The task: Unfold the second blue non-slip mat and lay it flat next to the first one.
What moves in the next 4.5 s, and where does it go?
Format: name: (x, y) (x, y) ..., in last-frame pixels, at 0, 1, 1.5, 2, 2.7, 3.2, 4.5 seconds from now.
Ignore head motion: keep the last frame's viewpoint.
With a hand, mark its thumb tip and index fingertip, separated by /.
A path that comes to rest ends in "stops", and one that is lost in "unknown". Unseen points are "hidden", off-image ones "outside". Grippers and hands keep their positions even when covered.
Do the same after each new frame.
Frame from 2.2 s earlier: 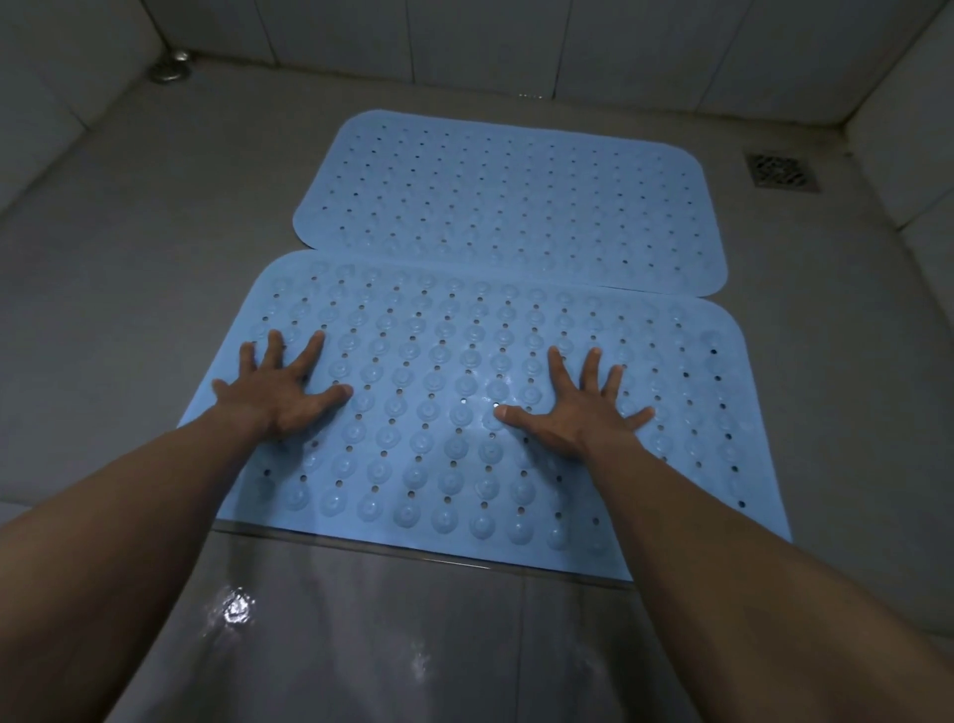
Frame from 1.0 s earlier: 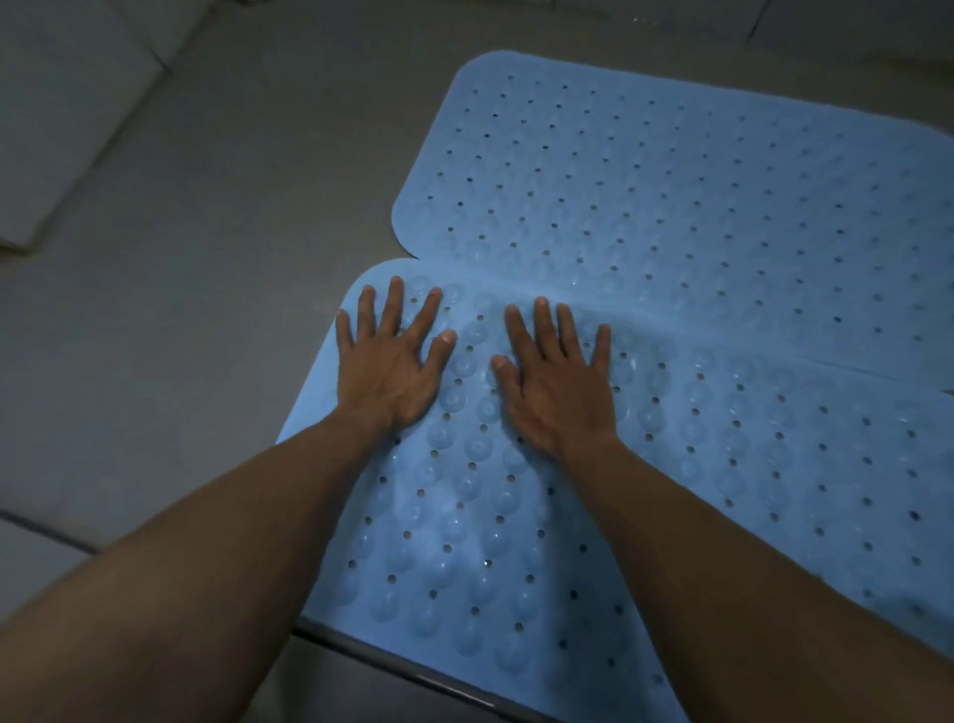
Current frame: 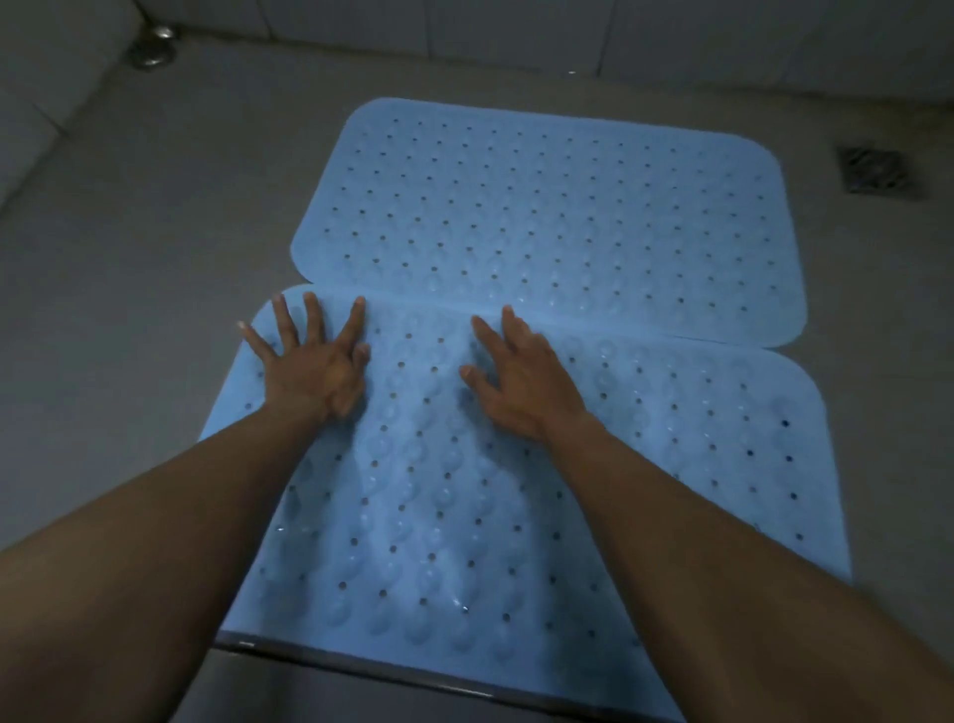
left hand: (368, 339)/(355, 297) (651, 410)/(607, 345) (603, 390)/(579, 331) (317, 494)/(301, 437) (326, 493)/(307, 433) (469, 507)/(470, 440) (651, 556)/(604, 458)
right hand: (468, 367)/(481, 318) (687, 410)/(718, 364) (672, 421)/(703, 371) (384, 533)/(426, 459) (402, 520)/(413, 469) (560, 540)/(572, 472) (695, 572)/(737, 500)

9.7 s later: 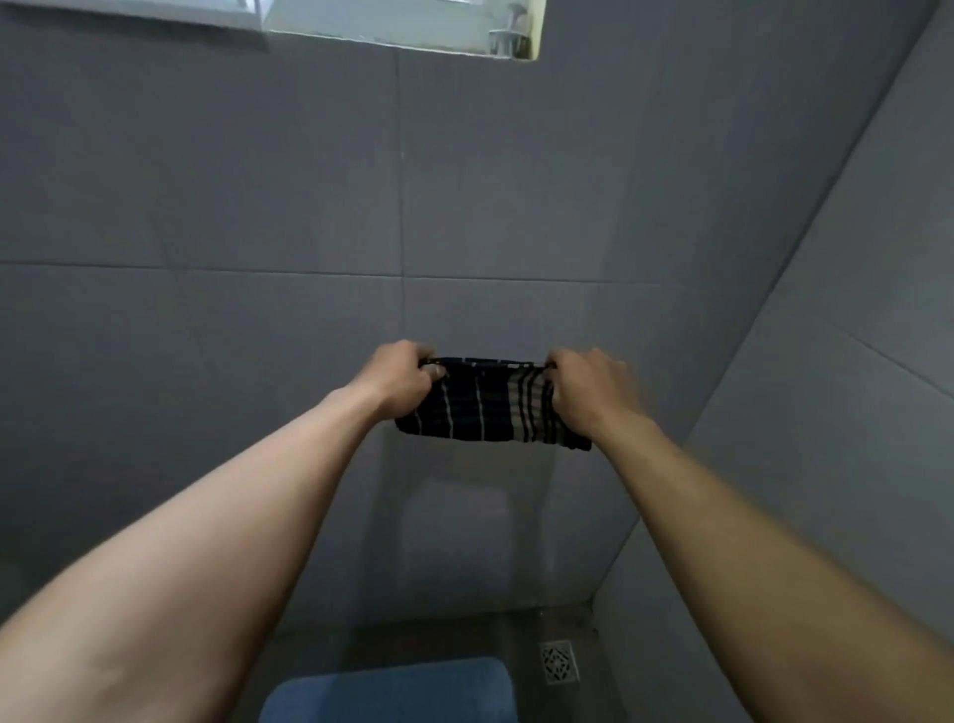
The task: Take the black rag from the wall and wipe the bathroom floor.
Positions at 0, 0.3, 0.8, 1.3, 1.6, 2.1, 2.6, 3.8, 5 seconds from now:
black striped rag: (492, 401) (394, 465) (353, 565) (341, 632) (329, 671) (332, 655) (329, 654) (363, 646) (422, 635)
left hand: (439, 366)/(428, 384) (331, 440)/(324, 458) (304, 551)/(305, 561) (305, 621)/(305, 627) (298, 652)/(295, 655) (318, 658)/(311, 657) (318, 660)/(312, 637) (351, 650)/(337, 631) (421, 643)/(404, 624)
right hand: (562, 371)/(557, 371) (434, 431)/(443, 434) (389, 535)/(388, 535) (367, 607)/(367, 611) (351, 640)/(356, 650) (349, 658)/(348, 649) (335, 663)/(340, 638) (364, 652)/(376, 627) (433, 645)/(443, 621)

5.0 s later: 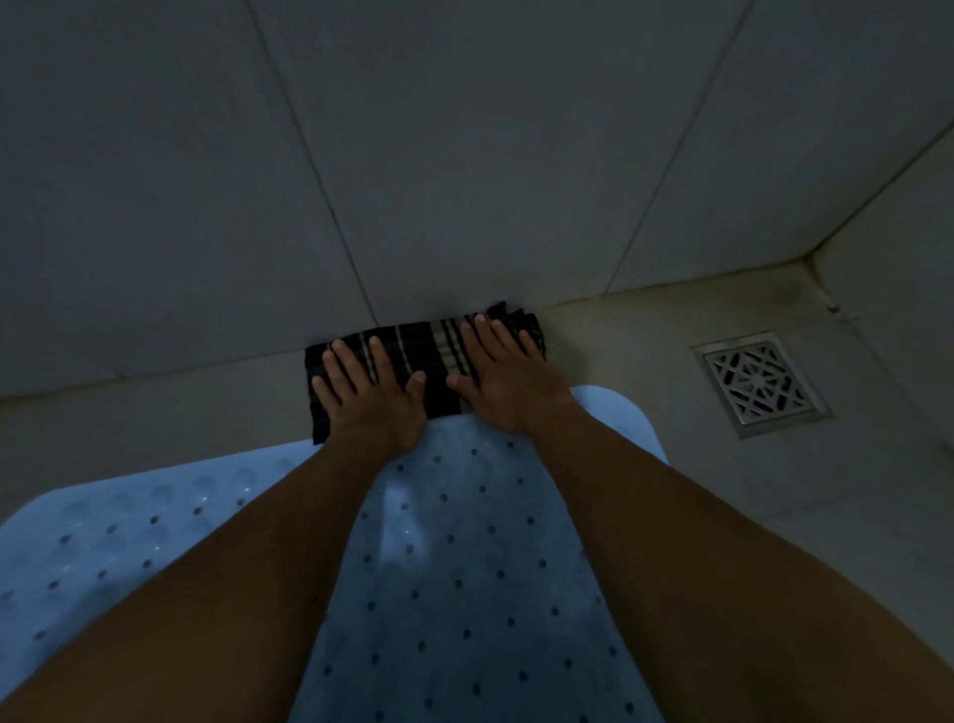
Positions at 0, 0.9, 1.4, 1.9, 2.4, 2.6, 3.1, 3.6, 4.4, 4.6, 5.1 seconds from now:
black striped rag: (428, 368) (593, 350) (604, 355) (679, 387) (737, 430) (748, 444) (772, 450) (790, 475) (824, 501) (880, 572) (915, 621)
left hand: (420, 370)/(371, 337) (592, 349)/(548, 309) (601, 354)/(563, 309) (671, 384)/(651, 327) (736, 432)/(710, 368) (755, 444)/(722, 380) (775, 448)/(722, 390) (798, 482)/(732, 427) (817, 499)/(757, 437) (880, 572)/(807, 503) (915, 627)/(838, 556)
right hand: (453, 370)/(469, 320) (618, 352)/(642, 309) (632, 361)/(663, 322) (706, 414)/(749, 382) (774, 461)/(817, 427) (792, 474)/(833, 435) (817, 478)/(846, 426) (842, 498)/(857, 442) (884, 516)/(882, 454) (940, 595)/(940, 520) outside/(953, 548)

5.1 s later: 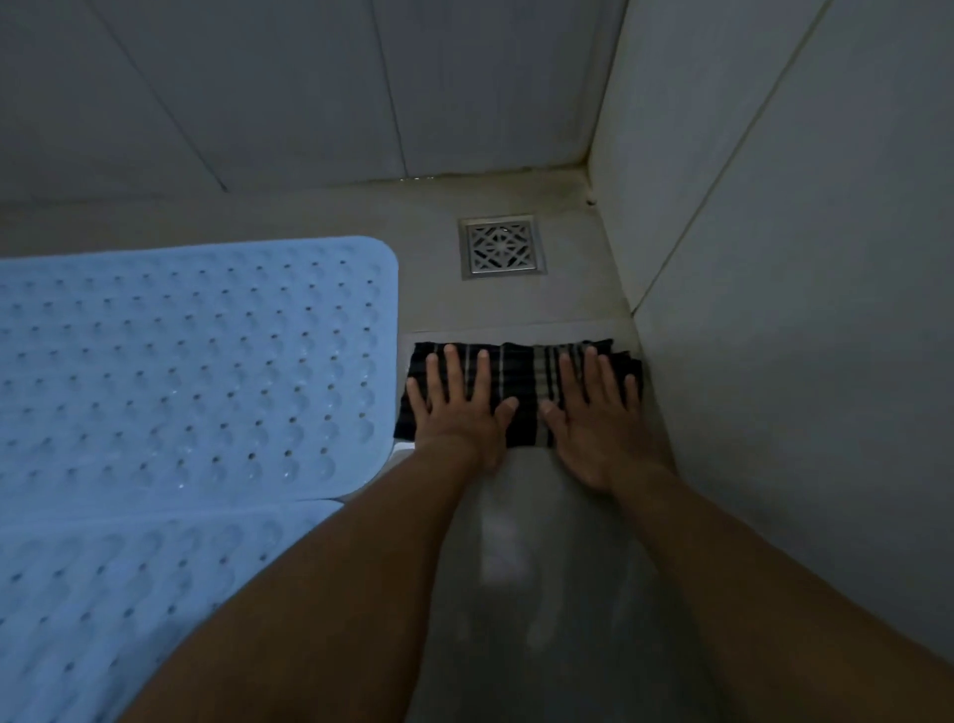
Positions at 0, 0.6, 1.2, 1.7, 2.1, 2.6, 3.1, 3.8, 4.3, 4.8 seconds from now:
black striped rag: (520, 395) (520, 435) (531, 558) (527, 570) (531, 572) (534, 568) (537, 680) outside outside outside
left hand: (511, 394)/(478, 348) (515, 437)/(478, 386) (524, 562)/(485, 495) (521, 565)/(481, 498) (528, 573)/(486, 500) (530, 572)/(489, 499) (531, 694)/(484, 605) outside outside outside
right hand: (547, 397)/(569, 352) (551, 445)/(571, 390) (568, 579)/(588, 506) (562, 607)/(583, 535) (563, 605)/(585, 535) (562, 601)/(584, 530) outside/(598, 630) outside outside outside

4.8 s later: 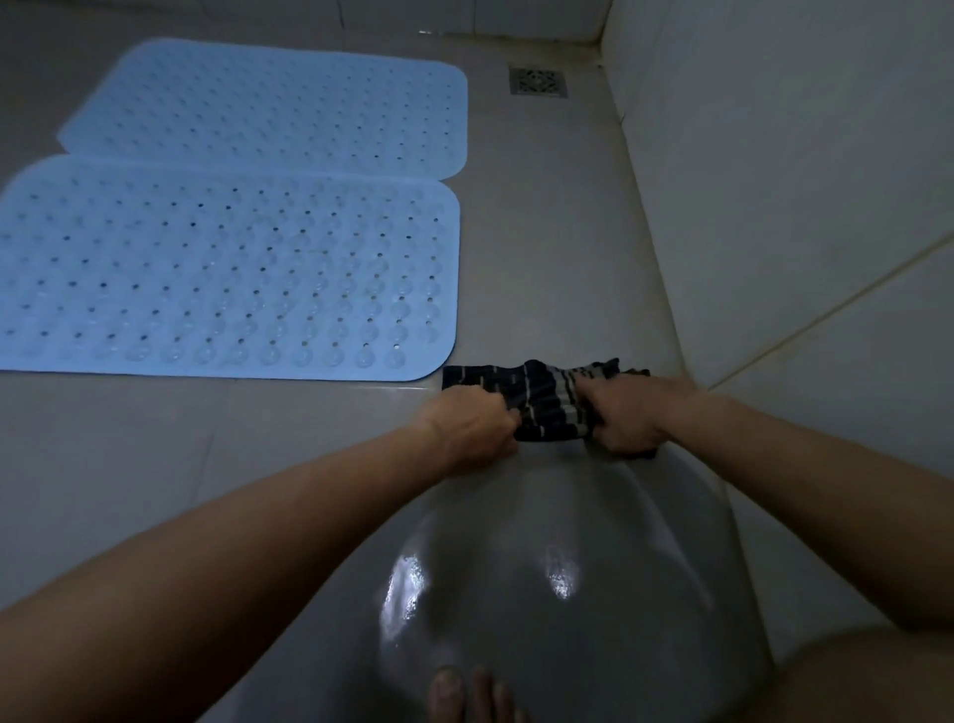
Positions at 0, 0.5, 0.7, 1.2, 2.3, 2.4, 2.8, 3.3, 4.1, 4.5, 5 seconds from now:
black striped rag: (546, 404) (543, 412) (529, 415) (490, 422) (322, 428) (321, 429) (260, 426) (196, 424) (16, 410) outside outside
left hand: (516, 426)/(506, 409) (529, 426)/(528, 379) (513, 430)/(513, 384) (466, 446)/(461, 388) (286, 445)/(273, 375) (283, 443)/(271, 372) (217, 442)/(205, 375) (149, 440)/(138, 373) outside outside outside
right hand: (590, 430)/(581, 402) (586, 417)/(575, 372) (548, 420)/(559, 383) (508, 441)/(507, 386) (322, 453)/(336, 391) (321, 452)/(335, 391) (255, 453)/(271, 392) (189, 451)/(206, 390) outside/(13, 379) outside outside

